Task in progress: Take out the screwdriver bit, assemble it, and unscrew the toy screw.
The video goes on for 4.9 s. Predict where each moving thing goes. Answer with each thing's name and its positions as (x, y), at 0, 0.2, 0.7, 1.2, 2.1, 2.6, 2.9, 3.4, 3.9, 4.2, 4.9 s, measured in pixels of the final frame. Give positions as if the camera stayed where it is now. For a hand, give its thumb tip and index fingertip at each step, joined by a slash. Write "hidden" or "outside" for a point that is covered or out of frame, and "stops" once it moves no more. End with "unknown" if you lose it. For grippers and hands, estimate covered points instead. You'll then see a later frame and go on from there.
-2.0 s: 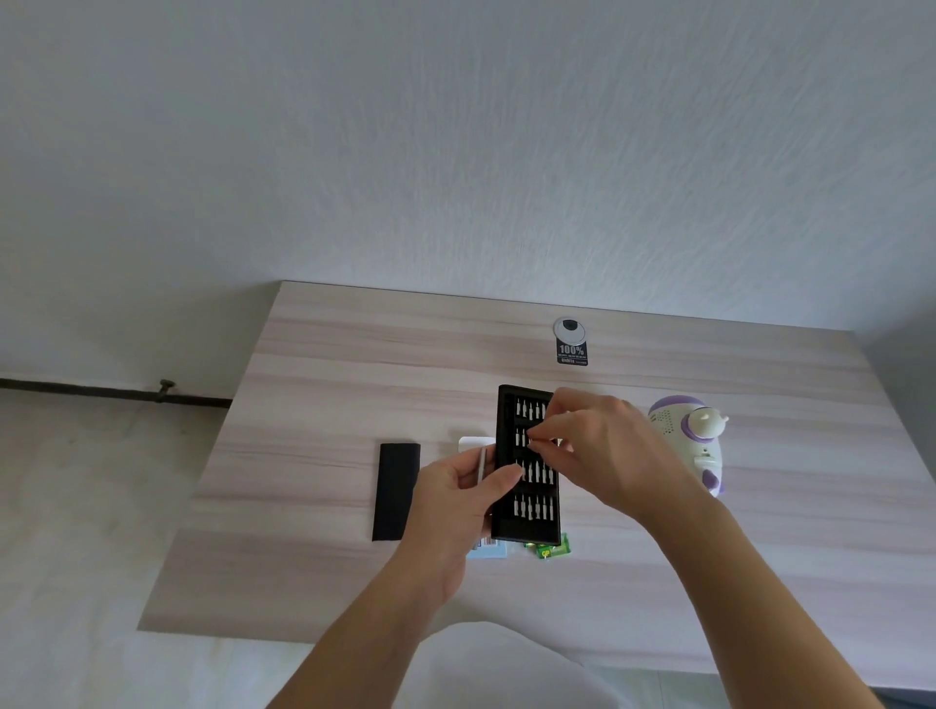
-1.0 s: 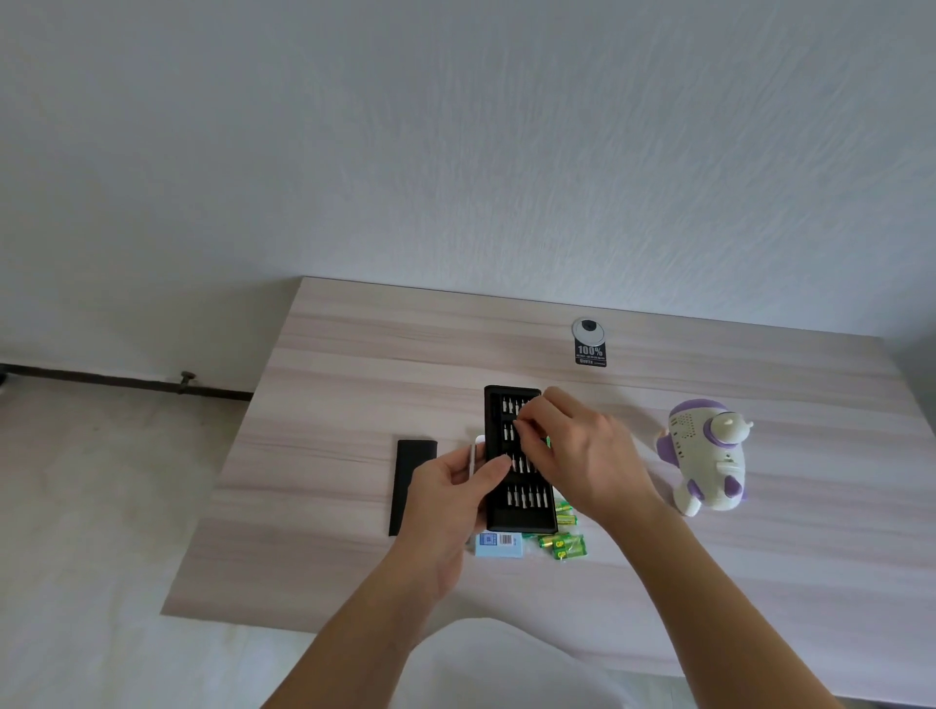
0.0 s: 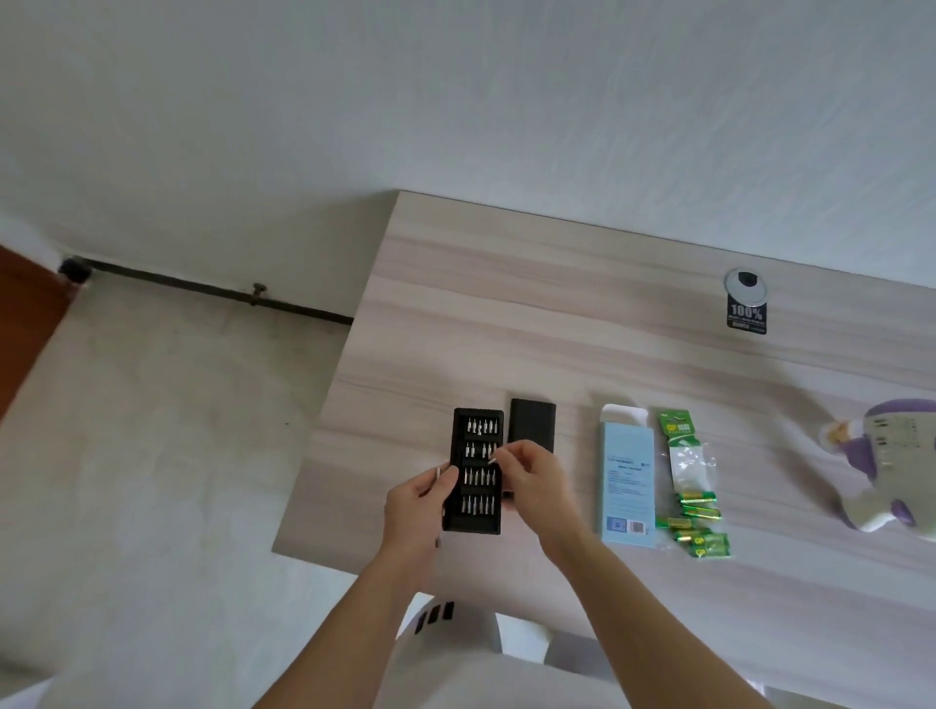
black screwdriver bit tray: (475, 469) (458, 460) (464, 455) stops
silver screwdriver handle: (439, 482) (422, 465) (405, 460) (551, 485) outside outside outside outside outside outside outside
small screwdriver bit: (493, 459) (471, 452) (496, 439) (673, 442) outside outside outside outside outside outside outside
left hand: (456, 473)/(468, 470) (439, 461)/(449, 462) (415, 450)/(419, 458) (608, 430)/(633, 439) outside outside outside outside outside outside outside
right hand: (500, 454)/(493, 466) (479, 444)/(472, 455) (506, 437)/(497, 446) (678, 453)/(676, 456) outside outside outside outside outside outside outside

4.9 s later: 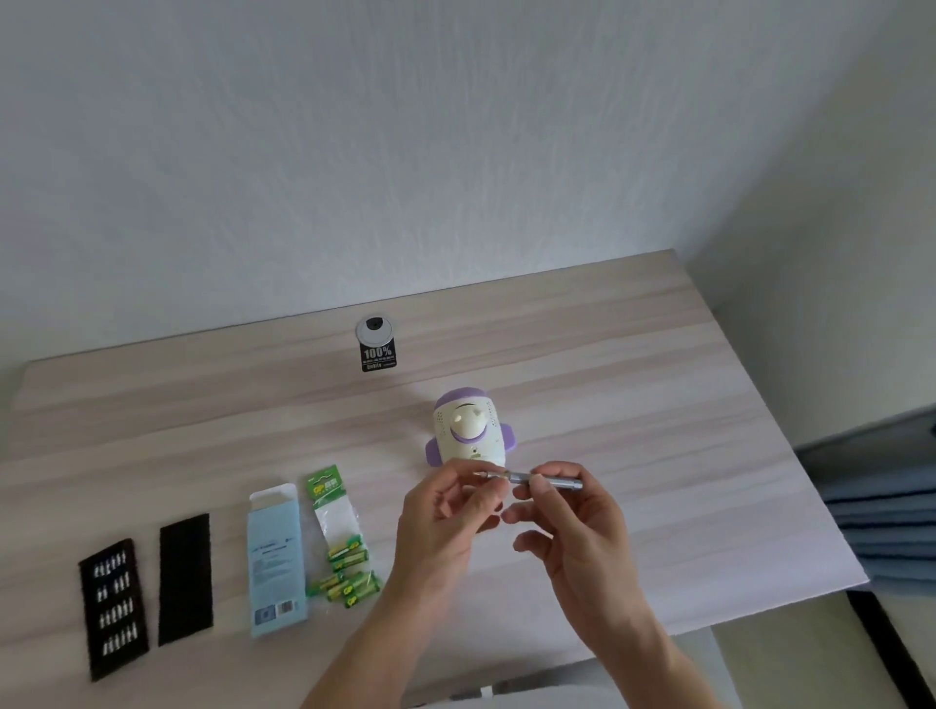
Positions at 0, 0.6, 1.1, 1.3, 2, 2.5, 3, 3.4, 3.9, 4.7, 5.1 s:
silver screwdriver handle: (541, 481) (536, 441) (518, 453) (520, 455) (509, 453) (485, 449) (486, 441) stops
small screwdriver bit: (483, 474) (486, 440) (474, 450) (476, 450) (473, 449) (468, 451) (461, 449) stops
white and purple toy bubble gun: (468, 434) (468, 434) (477, 445) (479, 446) stops
left hand: (512, 485)/(507, 477) (458, 457)/(439, 434) (474, 464)/(455, 409) stops
right hand: (532, 486)/(528, 481) (523, 438)/(527, 442) (504, 446)/(510, 454) (505, 447)/(511, 456) (494, 451)/(502, 457) (491, 458)/(493, 453) (461, 437)/(500, 448) (474, 449)/(470, 438) (466, 442)/(491, 451) (468, 443)/(482, 443) (467, 443)/(484, 442)

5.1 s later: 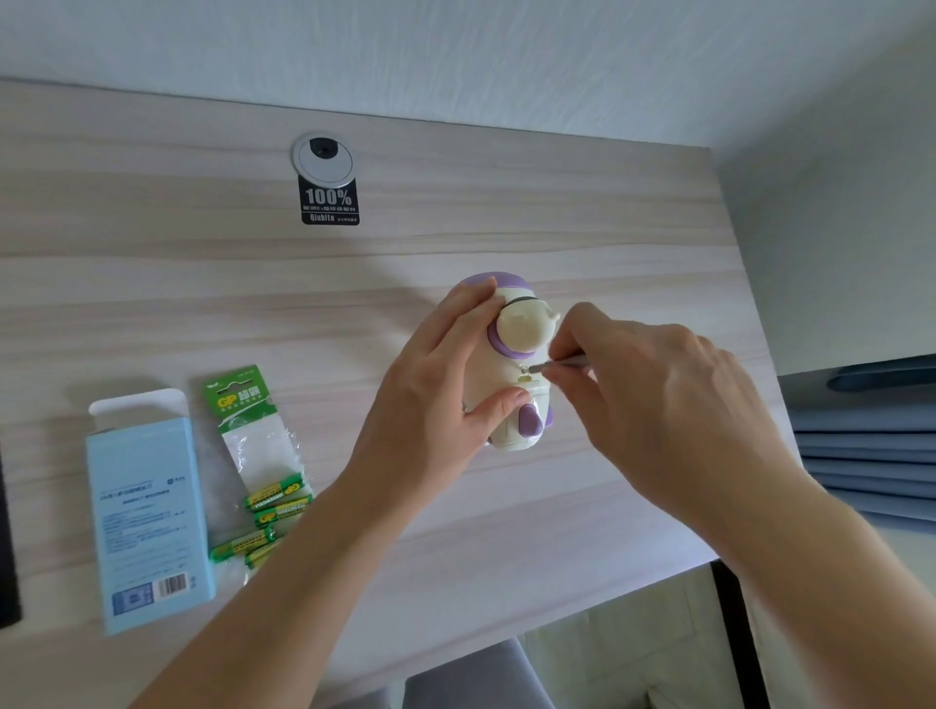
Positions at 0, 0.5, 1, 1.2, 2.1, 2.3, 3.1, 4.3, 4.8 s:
silver screwdriver handle: (567, 361) (567, 371) (575, 371) (591, 372) (573, 366) (586, 361) (590, 363) (583, 371) (575, 366)
right hand: (548, 364)/(572, 365) (566, 369)/(587, 386) (564, 372)/(579, 375) (555, 360)/(613, 402) (555, 368)/(575, 379) (544, 357)/(580, 380) (551, 356)/(574, 378) (556, 368)/(580, 396) (559, 369)/(565, 380)

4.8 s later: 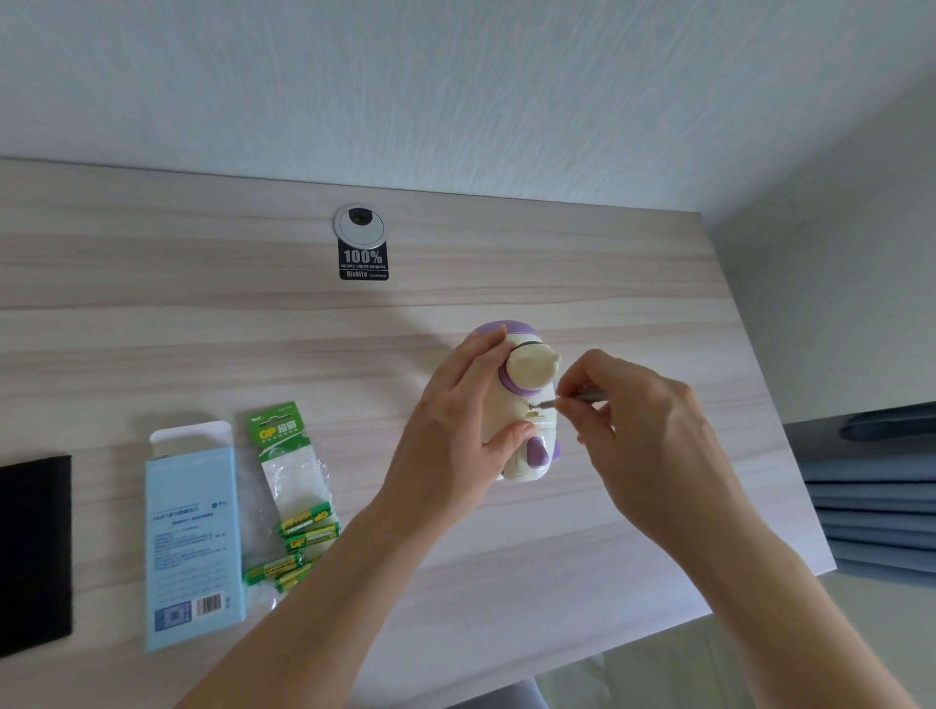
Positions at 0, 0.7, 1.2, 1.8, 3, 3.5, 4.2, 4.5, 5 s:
silver screwdriver handle: (579, 399) (590, 396) (580, 398) (572, 395) (602, 437) (600, 398) (591, 404) stops
small screwdriver bit: (535, 406) (538, 407) (538, 406) (536, 404) (549, 407) (578, 372) (569, 358) stops
left hand: (528, 425)/(514, 342) (532, 424)/(517, 345) (530, 423)/(515, 341) (528, 424)/(513, 343) (511, 425)/(499, 398) (535, 414)/(530, 404) (526, 410)/(530, 405) (524, 405)/(526, 406) (516, 402)/(514, 405)
right hand: (565, 402)/(570, 411) (551, 385)/(583, 408) (562, 388)/(585, 413) (553, 399)/(561, 394) (579, 436)/(572, 445) (594, 409)/(582, 419) (570, 400)/(573, 401) stops

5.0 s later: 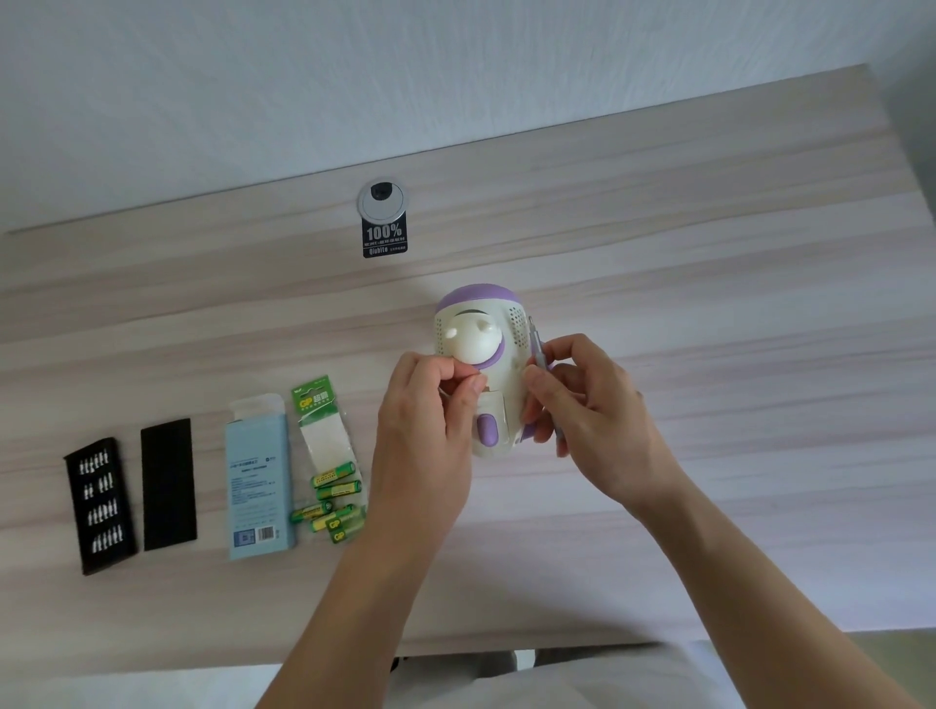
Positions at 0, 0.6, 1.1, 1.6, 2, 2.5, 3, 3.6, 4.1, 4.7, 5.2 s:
silver screwdriver handle: (544, 374) (544, 377) (549, 381) (550, 378) (600, 383) (575, 446) (575, 450) (582, 475) stops
small screwdriver bit: (529, 322) (530, 322) (536, 322) (536, 320) (587, 337) (563, 420) stops
white and purple toy bubble gun: (484, 367) (480, 369) (485, 368) (486, 367) (491, 366) (491, 366) (491, 366) (491, 366) (492, 366) (506, 362) (506, 363)
tiny screw: (484, 377) (472, 383) (482, 383) (481, 375) (422, 417) (438, 468) (445, 478) (434, 481) stops
left hand: (468, 376)/(467, 379) (453, 379)/(458, 382) (473, 391)/(476, 383) (468, 378)/(470, 377) (415, 421)/(414, 423) (432, 470)/(430, 472) (439, 481)/(428, 483) (404, 463)/(403, 461) (491, 465)/(437, 317) (493, 453)/(455, 304) (484, 464)/(449, 304)
right hand: (534, 371)/(533, 376) (533, 372)/(528, 376) (535, 371)/(534, 376) (538, 370)/(536, 372) (590, 380)/(582, 387) (580, 454)/(581, 459) (582, 458)/(590, 465) (593, 457)/(598, 462) (502, 409)/(489, 393) (501, 399)/(481, 400) (474, 409)/(478, 388)

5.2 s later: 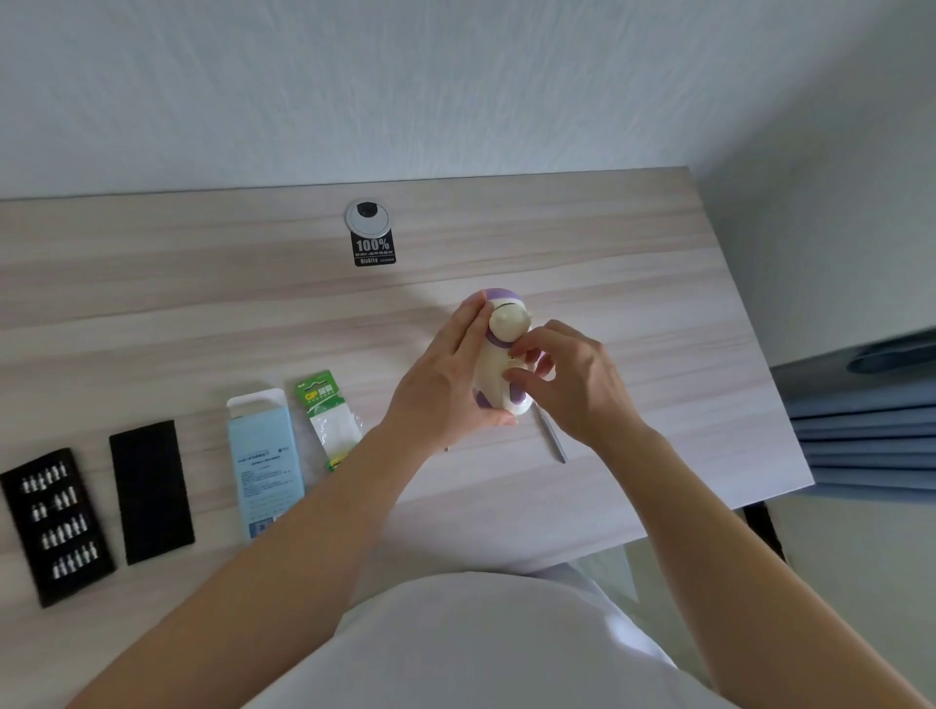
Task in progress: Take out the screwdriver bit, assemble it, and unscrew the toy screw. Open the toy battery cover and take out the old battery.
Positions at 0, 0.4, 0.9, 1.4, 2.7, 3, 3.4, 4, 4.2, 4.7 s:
white and purple toy bubble gun: (502, 352) (499, 352) (497, 353) (499, 353) (486, 347) (487, 345) (488, 328) (499, 272) (493, 265) (526, 248)
white battery cover with purple fin: (516, 384) (512, 388) (511, 390) (517, 392) (619, 410) (622, 410) (625, 411) (625, 411) (625, 411) hidden
bunch of old green batteries: hidden hidden hidden (505, 384) (527, 384) (529, 376) (531, 362) (519, 319) (520, 322) (523, 329)
left hand: (511, 421)/(484, 303) (508, 424)/(484, 310) (508, 428)/(482, 310) (507, 428)/(479, 312) (557, 382)/(474, 344) (553, 364)/(491, 345) (556, 343)/(510, 326) (569, 299)/(525, 259) (542, 278)/(510, 260) (496, 249)/(531, 247)
right hand: (512, 377)/(515, 362) (507, 375)/(514, 362) (505, 377)/(517, 363) (515, 393)/(516, 379) (620, 383)/(621, 386) (596, 386)/(596, 392) (552, 375)/(539, 397) (577, 318)/(575, 300) (576, 309)/(598, 276) (620, 264)/(694, 204)

